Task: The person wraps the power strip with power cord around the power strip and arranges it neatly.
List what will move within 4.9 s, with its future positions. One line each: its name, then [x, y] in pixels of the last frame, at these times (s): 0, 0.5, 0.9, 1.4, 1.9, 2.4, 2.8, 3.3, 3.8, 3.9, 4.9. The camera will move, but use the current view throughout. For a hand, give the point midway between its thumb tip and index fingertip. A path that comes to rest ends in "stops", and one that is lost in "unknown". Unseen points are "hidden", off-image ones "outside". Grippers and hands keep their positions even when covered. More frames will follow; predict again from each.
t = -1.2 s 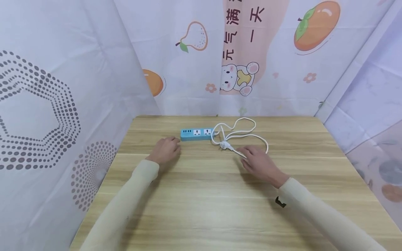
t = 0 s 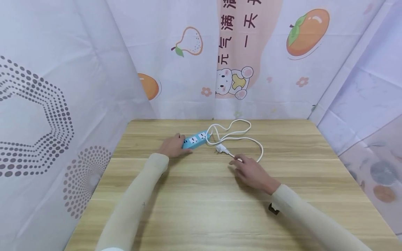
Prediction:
blue power strip with white cord: [194, 141] [194, 141] [193, 141] [193, 137] [199, 140] [198, 139] [202, 147] [204, 151] [203, 152] [204, 153] [207, 171]
left hand: [186, 146] [187, 147] [184, 147] [182, 143] [186, 148] [185, 150] [189, 156] [195, 158] [195, 157] [195, 158] [200, 173]
right hand: [232, 167] [232, 171] [232, 169] [233, 170] [233, 152] [235, 154] [234, 144] [222, 156] [222, 161] [221, 162] [221, 167]

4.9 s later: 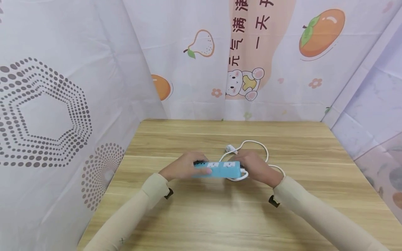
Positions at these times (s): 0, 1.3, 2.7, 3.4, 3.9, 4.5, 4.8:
blue power strip with white cord: [217, 169] [219, 166] [213, 153] [215, 161] [221, 171] [223, 177] [224, 174]
left hand: [210, 172] [209, 173] [206, 159] [209, 165] [213, 175] [215, 181] [215, 180]

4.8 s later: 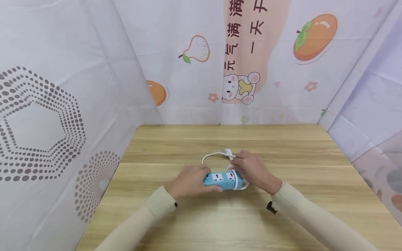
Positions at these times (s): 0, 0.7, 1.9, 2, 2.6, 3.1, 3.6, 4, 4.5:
blue power strip with white cord: [222, 180] [216, 171] [212, 156] [212, 156] [216, 158] [219, 167] [218, 180] [223, 198] [220, 187]
left hand: [213, 187] [208, 178] [204, 163] [205, 162] [209, 166] [213, 172] [212, 184] [213, 198] [212, 193]
right hand: [230, 168] [229, 166] [228, 170] [227, 170] [224, 171] [228, 169] [222, 178] [225, 175] [226, 174]

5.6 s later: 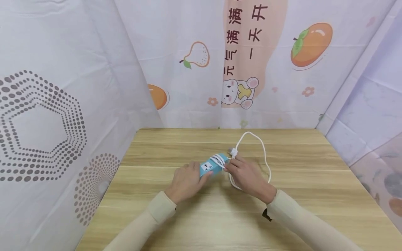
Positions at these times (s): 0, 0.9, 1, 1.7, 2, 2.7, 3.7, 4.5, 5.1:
blue power strip with white cord: [211, 165] [210, 161] [210, 161] [215, 164] [218, 170] [224, 194] [223, 189] [215, 174] [212, 167]
left hand: [202, 175] [202, 172] [203, 172] [208, 169] [212, 175] [215, 198] [216, 196] [208, 182] [203, 175]
right hand: [224, 170] [222, 171] [222, 172] [224, 173] [228, 175] [227, 179] stops

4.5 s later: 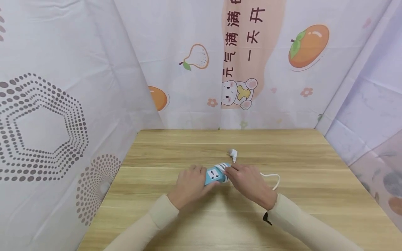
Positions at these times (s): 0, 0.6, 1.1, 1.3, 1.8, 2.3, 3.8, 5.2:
blue power strip with white cord: [215, 174] [212, 167] [211, 167] [211, 167] [213, 168] [213, 168] [214, 187] [217, 188]
left hand: [208, 182] [202, 175] [202, 175] [203, 175] [205, 174] [207, 173] [208, 188] [209, 192]
right hand: [225, 175] [225, 177] [225, 181] [224, 181] [223, 180] [223, 181] [225, 190] [224, 181]

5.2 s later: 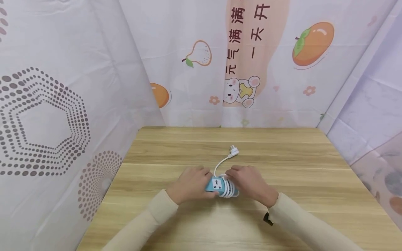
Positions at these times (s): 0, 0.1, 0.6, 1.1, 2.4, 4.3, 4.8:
blue power strip with white cord: [219, 186] [219, 186] [213, 174] [210, 164] [214, 160] [221, 186] [223, 201]
left hand: [211, 190] [211, 188] [206, 178] [200, 171] [206, 167] [215, 187] [214, 201]
right hand: [226, 179] [226, 179] [226, 176] [227, 179] [224, 184] [225, 186] [221, 189]

